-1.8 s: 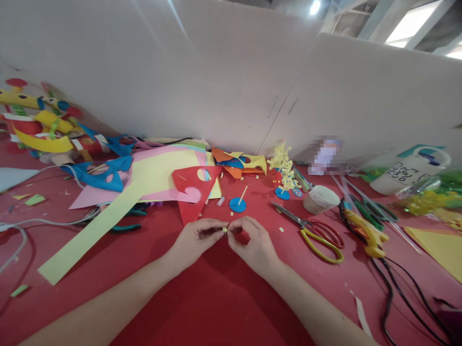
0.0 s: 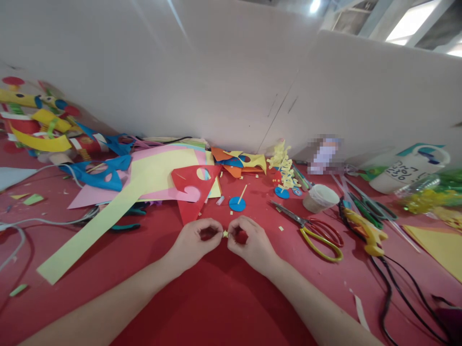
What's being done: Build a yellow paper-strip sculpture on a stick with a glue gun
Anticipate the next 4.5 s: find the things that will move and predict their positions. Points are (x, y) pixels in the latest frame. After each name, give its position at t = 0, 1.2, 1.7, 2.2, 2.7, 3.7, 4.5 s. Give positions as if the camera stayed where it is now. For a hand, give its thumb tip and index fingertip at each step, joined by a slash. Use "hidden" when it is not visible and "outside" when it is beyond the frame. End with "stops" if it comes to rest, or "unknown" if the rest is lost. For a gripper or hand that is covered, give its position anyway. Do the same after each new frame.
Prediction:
left hand: (221, 235)/(223, 237) (223, 227)/(224, 228) (225, 230)/(225, 231) (226, 235)/(225, 231) (223, 230)/(224, 229) (222, 228)/(222, 226) (224, 229)/(225, 225)
right hand: (234, 236)/(231, 237) (233, 232)/(228, 233) (232, 233)/(232, 236) (233, 234)/(232, 235) (232, 230)/(231, 230) (232, 231)/(230, 231) (229, 229)/(228, 228)

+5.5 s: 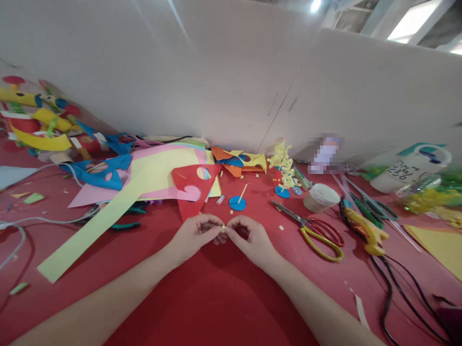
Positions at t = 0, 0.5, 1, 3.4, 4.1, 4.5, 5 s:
small yellow paper star: (223, 229) (223, 230) (224, 227) (270, 222) stops
yellow glue gun: (365, 229) (365, 229) (365, 229) outside (392, 183) (319, 192) (315, 192)
left hand: (223, 228)/(225, 230) (224, 228)/(225, 230) (225, 229)/(225, 226) (266, 218)/(269, 219) (236, 187)/(236, 185) (249, 195)/(245, 188) (243, 191)/(245, 187)
right hand: (226, 230)/(228, 233) (226, 231)/(228, 234) (227, 229)/(227, 230) (429, 185)/(429, 186) unknown

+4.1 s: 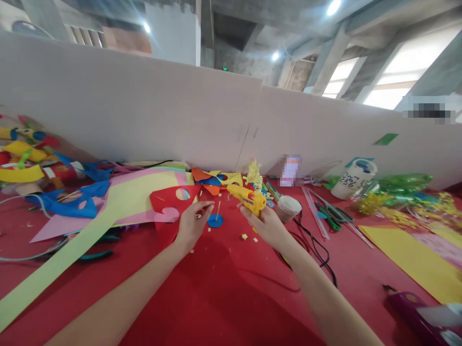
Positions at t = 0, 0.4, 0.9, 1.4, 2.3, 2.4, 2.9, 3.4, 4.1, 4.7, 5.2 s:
wooden stick with round blue base: (216, 219) (215, 218) (215, 219) (211, 227) (211, 231) stops
yellow glue gun: (307, 193) (250, 205) (247, 205) (237, 211) stops
left hand: (212, 206)/(214, 204) (223, 212)/(221, 206) (218, 210)/(221, 206) stops

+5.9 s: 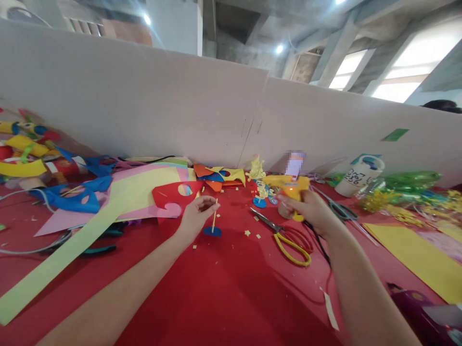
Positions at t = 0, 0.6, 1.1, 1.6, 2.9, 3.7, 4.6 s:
small yellow paper star: (247, 233) (247, 233) (247, 233) (240, 227) (230, 211) stops
wooden stick with round blue base: (212, 229) (212, 222) (213, 222) (215, 224) (223, 229) stops
yellow glue gun: (289, 187) (316, 213) (331, 227) stops
left hand: (219, 206)/(215, 203) (219, 206)/(218, 203) (219, 206)/(217, 204) (223, 207)/(220, 205) (230, 216)/(228, 213) stops

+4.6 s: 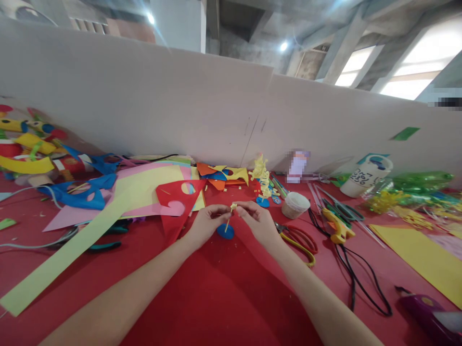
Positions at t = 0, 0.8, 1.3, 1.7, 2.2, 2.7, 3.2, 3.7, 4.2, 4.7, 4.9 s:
small yellow paper star: (234, 206) (235, 205) (237, 208) (240, 205) (239, 205) (232, 200) (232, 200) (248, 199) (242, 197) stops
wooden stick with round blue base: (227, 229) (232, 240) (233, 242) (234, 236) (234, 236) (231, 224) (230, 224) (240, 212) stops
left hand: (233, 216)/(232, 212) (236, 217)/(234, 214) (239, 220)/(237, 219) (239, 223)/(238, 223) (238, 221)/(237, 222) (233, 213)/(231, 212) (232, 213)/(231, 212) (231, 220)/(235, 216) (236, 231)/(241, 223) (237, 230)/(239, 218) (240, 233)/(240, 223)
right hand: (238, 208)/(233, 205) (244, 202)/(242, 211) (237, 209)/(238, 213) (241, 207)/(242, 208) (248, 202)/(241, 205) (240, 209)/(236, 210) (230, 224)/(230, 221) (243, 213)/(241, 214) (251, 215)/(245, 214) (251, 215)/(246, 214) (252, 212)/(249, 212)

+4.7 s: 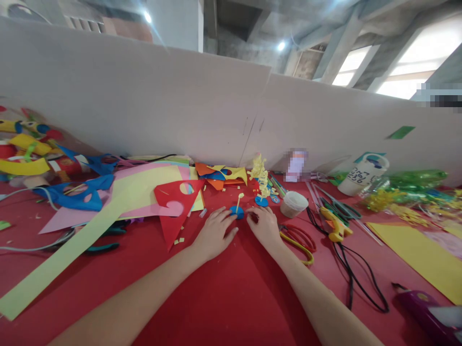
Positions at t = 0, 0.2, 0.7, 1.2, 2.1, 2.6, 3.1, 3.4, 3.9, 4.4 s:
long pale yellow paper strip: (75, 244) (75, 244) (75, 244) (75, 244) (48, 264) (38, 266) (165, 290) (173, 263) (184, 257) (192, 251)
left hand: (236, 229)/(238, 218) (239, 233)/(239, 223) (227, 237)/(229, 236) (184, 229)/(185, 219) (134, 202)/(122, 189) (121, 196)/(132, 186) (203, 251)/(211, 253) (205, 260)/(210, 253) (200, 265)/(203, 270) (195, 261)/(201, 264)
right hand: (250, 215)/(245, 214) (251, 212)/(248, 211) (233, 231)/(244, 245) (209, 263)/(224, 265) (215, 249)/(226, 258) (215, 248)/(226, 257) (201, 295)/(208, 266) (220, 264)/(217, 260) (226, 258)/(229, 260) (229, 259)/(229, 261)

